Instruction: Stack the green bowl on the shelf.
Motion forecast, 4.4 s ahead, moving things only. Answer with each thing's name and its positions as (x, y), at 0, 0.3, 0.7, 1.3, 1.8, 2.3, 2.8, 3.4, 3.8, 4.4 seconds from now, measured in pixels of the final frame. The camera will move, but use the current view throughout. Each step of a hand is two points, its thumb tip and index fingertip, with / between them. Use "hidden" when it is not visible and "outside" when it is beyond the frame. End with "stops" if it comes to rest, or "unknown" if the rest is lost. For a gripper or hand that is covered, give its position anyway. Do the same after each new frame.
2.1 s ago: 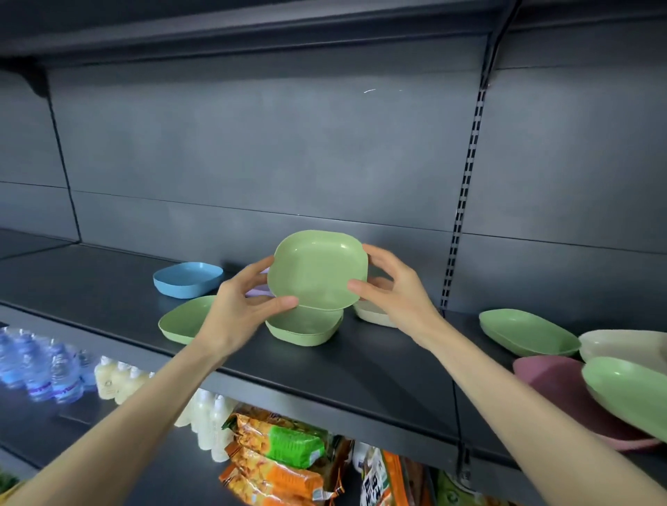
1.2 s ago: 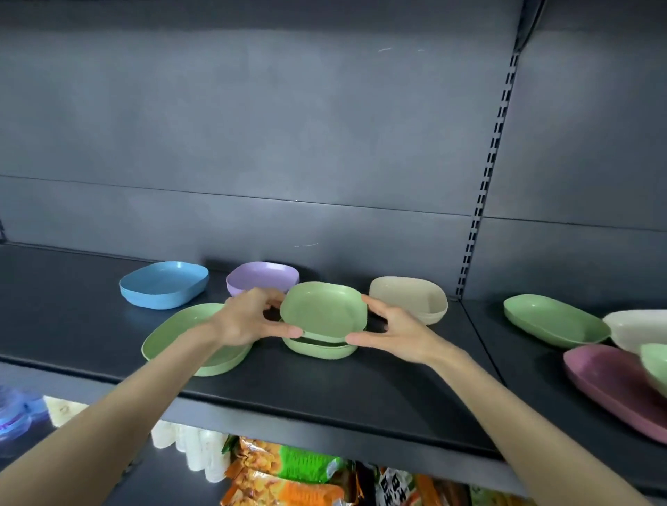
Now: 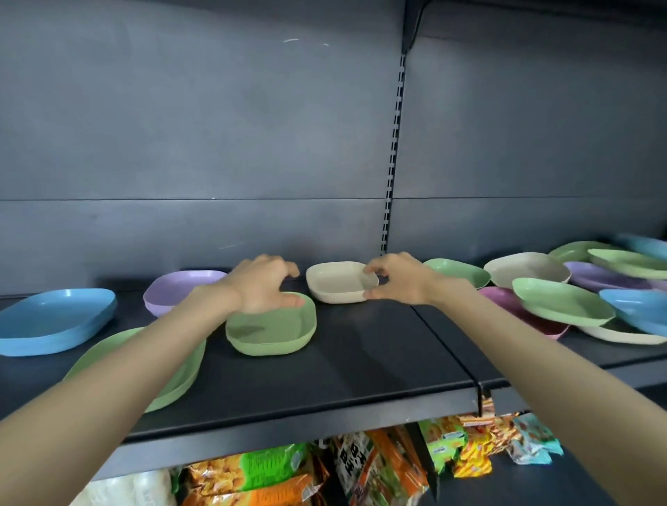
green square bowl: (456, 273) (456, 273) (456, 273) (451, 276) (448, 256) (404, 220) (277, 272) (151, 320) (130, 345) (145, 357)
left hand: (305, 295)/(300, 270) (376, 271)/(371, 248) (432, 275)/(423, 254) (441, 287)/(423, 271) (459, 263)/(424, 251) (401, 233)/(370, 205) (268, 308)/(228, 264) (118, 362)/(65, 325) (99, 394)/(55, 350) (78, 408)/(71, 364)
right hand: (361, 292)/(363, 270) (428, 261)/(426, 241) (471, 260)/(467, 245) (470, 265)/(461, 257) (462, 249)/(453, 238) (445, 205)/(437, 195) (315, 283)/(324, 243) (205, 328)/(213, 297) (170, 356)/(175, 323) (156, 380)/(163, 342)

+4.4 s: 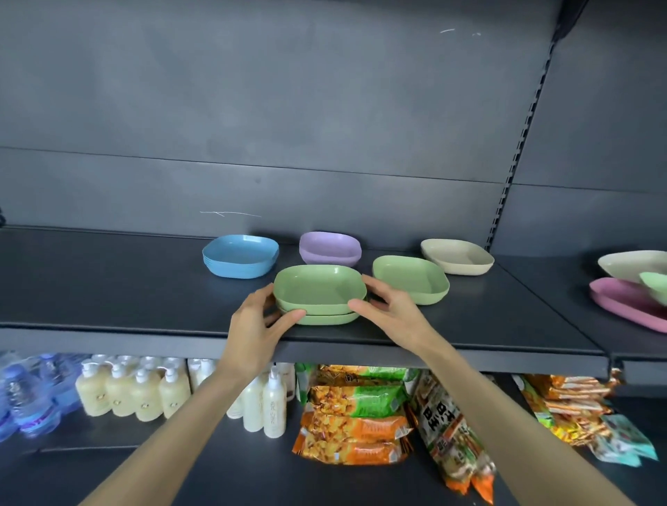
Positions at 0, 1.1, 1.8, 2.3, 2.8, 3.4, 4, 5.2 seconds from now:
green square bowl: (657, 286) (657, 286) (657, 286) (657, 286) (657, 286) outside (623, 242) (403, 267)
left hand: (301, 311)/(289, 281) (312, 289)/(304, 253) (632, 257)/(625, 203) outside outside outside outside/(656, 241) (419, 286)/(419, 266)
right hand: (348, 302)/(348, 276) (390, 282)/(391, 267) outside outside outside outside/(663, 269) outside/(666, 209) (447, 279)/(444, 253)

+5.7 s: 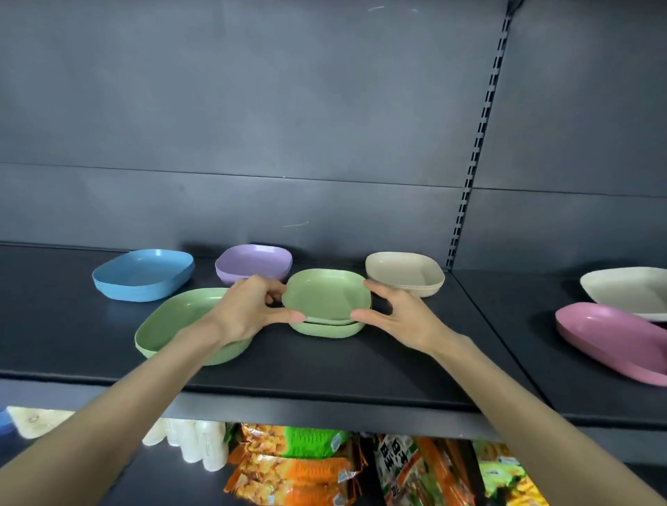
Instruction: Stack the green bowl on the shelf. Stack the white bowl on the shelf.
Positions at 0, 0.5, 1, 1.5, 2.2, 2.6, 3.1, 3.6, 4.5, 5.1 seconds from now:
white square bowl: (628, 290) (628, 290) (628, 290) (628, 290) (628, 290) (628, 290) (641, 292) (633, 236) (451, 231) (410, 259)
left hand: (312, 316)/(291, 308) (306, 315)/(273, 308) (360, 264)/(361, 228) (605, 240)/(603, 188) (664, 262)/(643, 223) (640, 290)/(601, 256) (648, 317)/(607, 264) (636, 265)/(577, 219) (430, 254)/(425, 229) (397, 280)/(391, 264)
right hand: (346, 307)/(357, 293) (352, 317)/(367, 293) (435, 263)/(443, 236) outside outside outside/(661, 251) (660, 274)/(640, 260) (666, 225)/(655, 206) (482, 247)/(482, 211) (433, 280)/(432, 253)

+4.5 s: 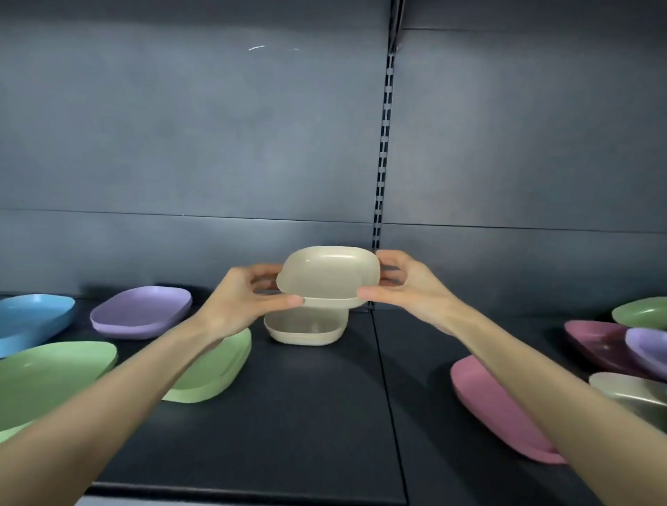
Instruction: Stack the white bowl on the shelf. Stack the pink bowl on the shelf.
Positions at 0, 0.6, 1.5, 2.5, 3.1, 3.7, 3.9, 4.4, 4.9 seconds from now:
white square bowl: (328, 275) (305, 303) (308, 313) stops
pink square bowl: (500, 409) (500, 409) (500, 409) (500, 409) (518, 400) (434, 376) stops
left hand: (299, 303)/(297, 274) (282, 329)/(280, 309) (288, 336)/(273, 327) (463, 409)/(436, 356) (551, 459)/(492, 404) (429, 431)/(395, 371) (426, 420)/(399, 371) (431, 425)/(403, 371) (576, 351)/(547, 302)
right hand: (357, 293)/(368, 252) (325, 328)/(332, 295) (323, 331)/(334, 301) (516, 361)/(504, 327) (565, 407)/(549, 378) (496, 405)/(485, 375) (495, 407)/(485, 382) (507, 406)/(497, 386) (665, 336)/(650, 309)

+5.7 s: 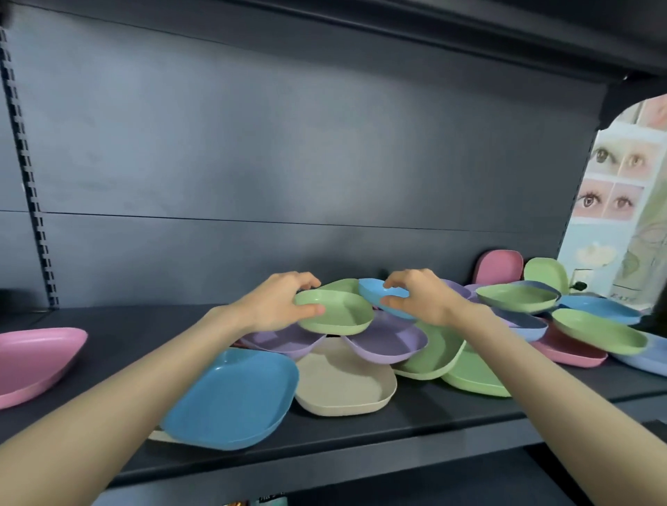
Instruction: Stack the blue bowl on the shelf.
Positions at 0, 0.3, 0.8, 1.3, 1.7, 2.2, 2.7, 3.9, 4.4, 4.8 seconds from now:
blue square bowl: (384, 295) (380, 292) (349, 266) (148, 253) outside outside outside outside outside outside
left hand: (323, 306)/(319, 285) (333, 305)/(329, 288) (329, 268)/(312, 235) (132, 244)/(89, 220) outside unknown
right hand: (382, 298)/(384, 285) (386, 304)/(389, 307) (365, 271)/(366, 283) (197, 265)/(180, 260) outside outside outside outside outside outside

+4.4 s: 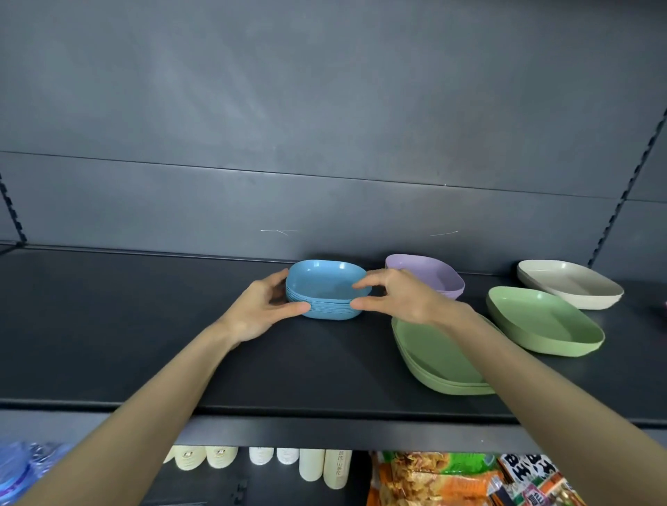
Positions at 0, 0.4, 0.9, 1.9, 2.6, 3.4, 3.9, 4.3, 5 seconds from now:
left hand: (304, 308)/(308, 274) (307, 312)/(311, 277) (449, 230)/(444, 182) outside outside outside outside outside outside
right hand: (351, 301)/(351, 286) (357, 298)/(360, 283) (528, 228)/(523, 200) outside outside outside outside outside outside

